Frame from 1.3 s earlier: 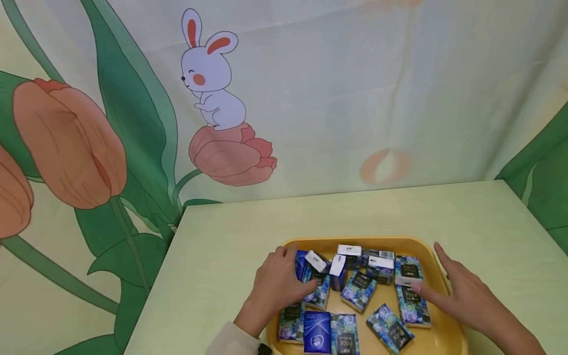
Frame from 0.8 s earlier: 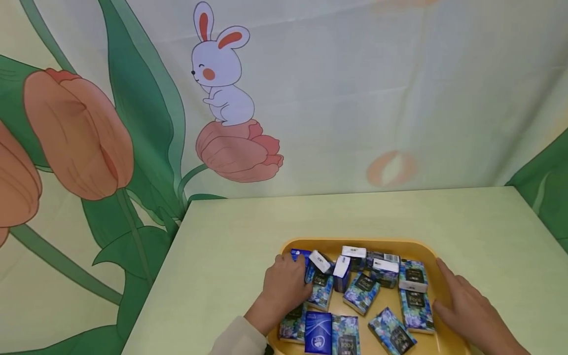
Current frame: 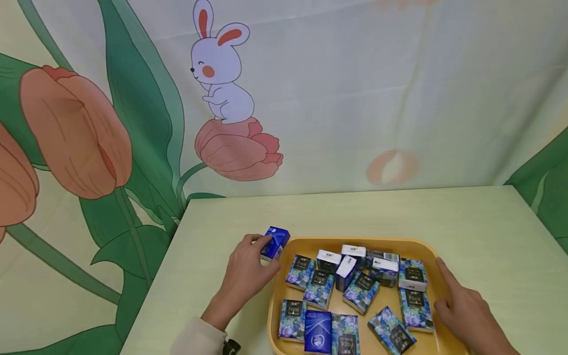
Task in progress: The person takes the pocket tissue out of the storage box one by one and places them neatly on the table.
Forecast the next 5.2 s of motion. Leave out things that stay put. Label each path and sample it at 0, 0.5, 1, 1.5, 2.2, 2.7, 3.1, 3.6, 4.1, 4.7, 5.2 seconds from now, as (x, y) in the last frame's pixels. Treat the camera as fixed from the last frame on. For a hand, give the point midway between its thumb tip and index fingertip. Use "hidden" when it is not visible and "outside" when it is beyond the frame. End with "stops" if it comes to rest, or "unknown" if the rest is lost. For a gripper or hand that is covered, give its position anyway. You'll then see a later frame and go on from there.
dark blue pocket tissue pack: (274, 243) (227, 235) (211, 237) stops
left hand: (269, 240) (227, 231) (214, 234) (218, 234) (260, 235) (283, 239) (297, 244) (300, 260) (300, 268) (299, 260) (302, 264)

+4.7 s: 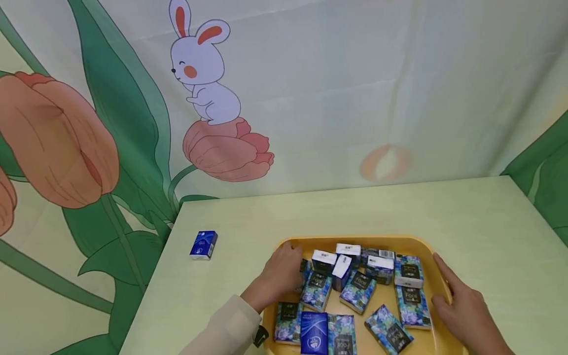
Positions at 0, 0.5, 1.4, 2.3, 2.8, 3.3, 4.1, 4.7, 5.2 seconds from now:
floral pocket tissue pack: (304, 270) (303, 265) (256, 238) (224, 244) (223, 242) (214, 242) stops
floral pocket tissue pack: (316, 290) (316, 290) (316, 290) (316, 290) (316, 290) (316, 290) (316, 290) (325, 290) (329, 288)
left hand: (294, 260) (297, 264) (254, 231) (226, 239) (235, 238) (255, 244) (294, 255) (314, 283) (317, 288)

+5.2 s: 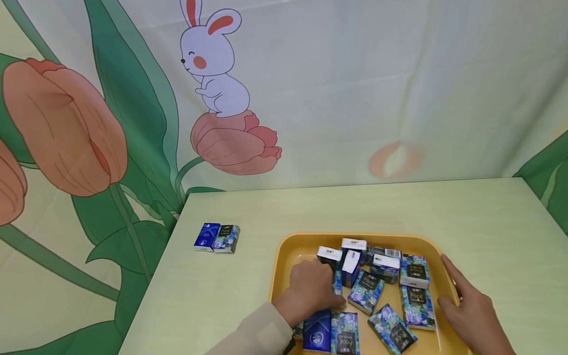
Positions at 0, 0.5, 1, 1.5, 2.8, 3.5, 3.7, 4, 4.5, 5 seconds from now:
floral pocket tissue pack: (335, 286) (329, 279) (298, 251) (256, 234) (236, 233) stops
floral pocket tissue pack: (298, 330) (298, 330) (298, 330) (298, 330) (298, 330) (298, 330) (298, 330) (298, 330) (302, 304) (299, 299)
left hand: (321, 285) (313, 275) (290, 245) (254, 229) (249, 232) (270, 251) (277, 259) (288, 279) (289, 300) (292, 296)

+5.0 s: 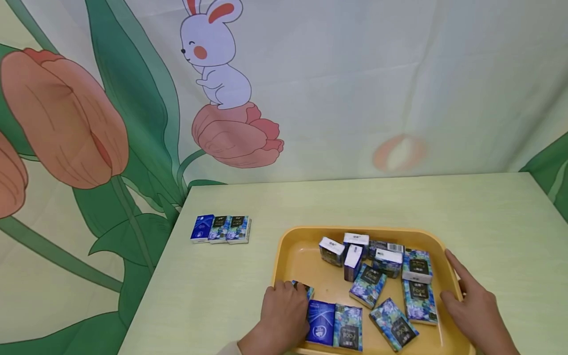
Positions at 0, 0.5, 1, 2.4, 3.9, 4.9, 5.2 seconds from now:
floral pocket tissue pack: (301, 294) (297, 266) (260, 231) stops
floral pocket tissue pack: (332, 251) (332, 251) (332, 251) (332, 251) (313, 254) (218, 259) (200, 255)
left hand: (294, 290) (290, 255) (258, 225) (286, 219) (302, 247) (219, 252) (202, 249)

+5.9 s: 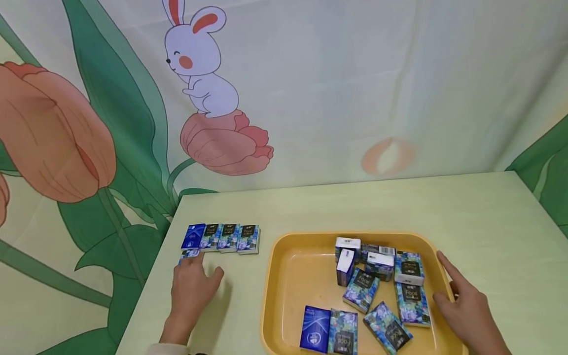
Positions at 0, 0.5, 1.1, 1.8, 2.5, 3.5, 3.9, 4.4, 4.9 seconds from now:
dark blue pocket tissue pack: (315, 328) (315, 328) (315, 328) (319, 326) (280, 282) (206, 265) stops
left hand: (212, 252) (244, 256) (289, 283) (312, 314) (274, 270) (210, 256) (217, 256) (243, 259) (287, 281)

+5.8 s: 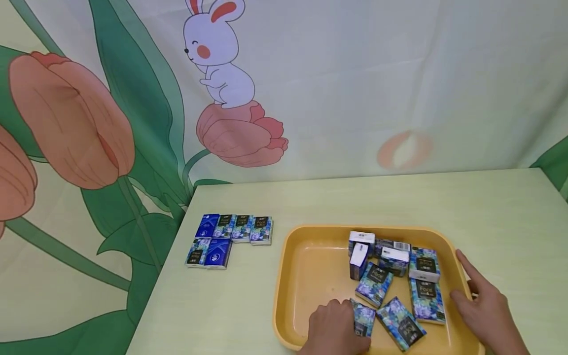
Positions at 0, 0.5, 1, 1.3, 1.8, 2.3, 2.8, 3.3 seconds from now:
floral pocket tissue pack: (360, 320) (355, 319) (340, 297) (284, 272) (239, 255) (239, 251) (236, 255) (236, 255)
left hand: (344, 313) (335, 291) (328, 282) (279, 255) (238, 246) (252, 239) (310, 239) (351, 258)

